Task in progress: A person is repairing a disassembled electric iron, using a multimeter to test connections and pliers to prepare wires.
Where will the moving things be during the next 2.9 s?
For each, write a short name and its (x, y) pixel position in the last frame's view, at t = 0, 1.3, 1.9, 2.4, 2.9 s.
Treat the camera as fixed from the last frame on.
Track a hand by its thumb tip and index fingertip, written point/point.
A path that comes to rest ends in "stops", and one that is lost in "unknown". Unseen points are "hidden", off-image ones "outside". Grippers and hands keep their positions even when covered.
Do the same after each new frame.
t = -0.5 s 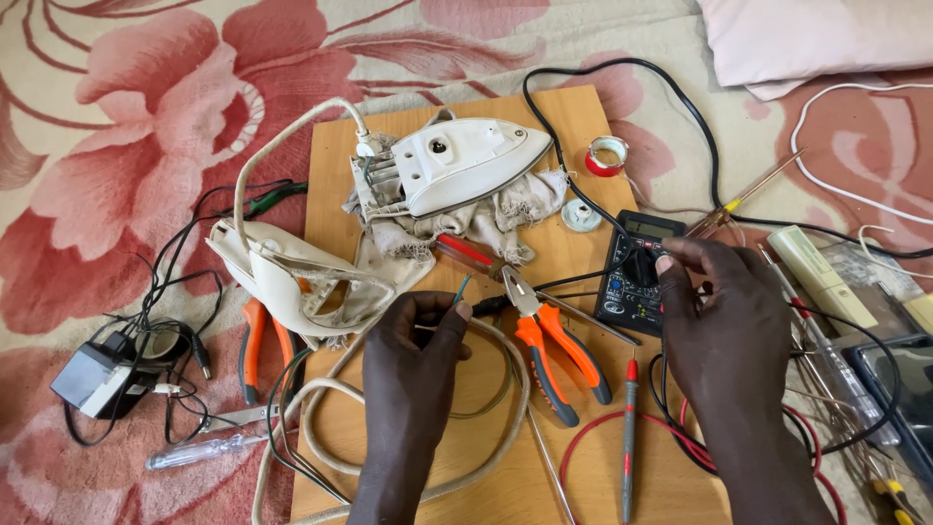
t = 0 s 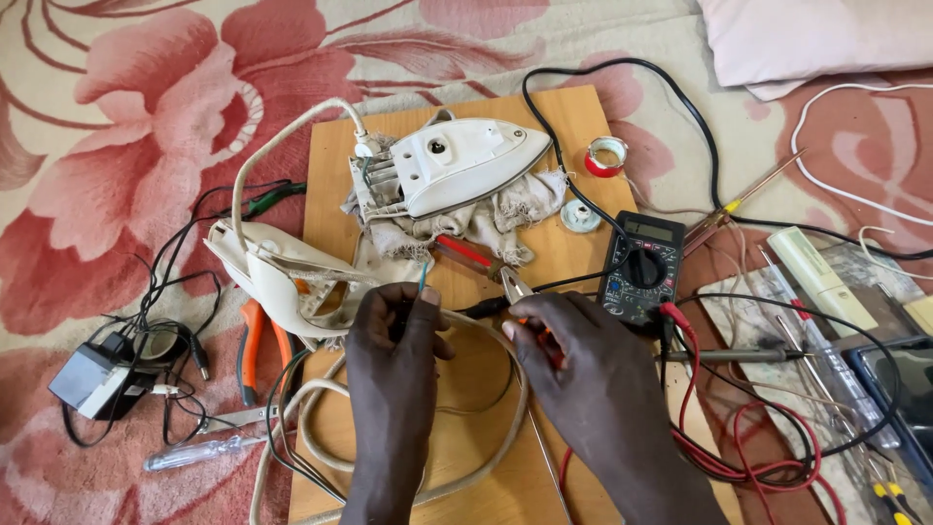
white iron power cord with blue wire end: (421, 286) (417, 280) (421, 277) (437, 287) (441, 286)
left hand: (430, 291)/(431, 304) (424, 291)/(429, 283) (428, 285)/(433, 296) (444, 294)/(451, 308) (443, 295)/(455, 308)
right hand: (516, 327)/(515, 315) (481, 346)/(474, 329) (453, 416)/(462, 412) (603, 277)/(607, 271) (647, 364)/(642, 389)

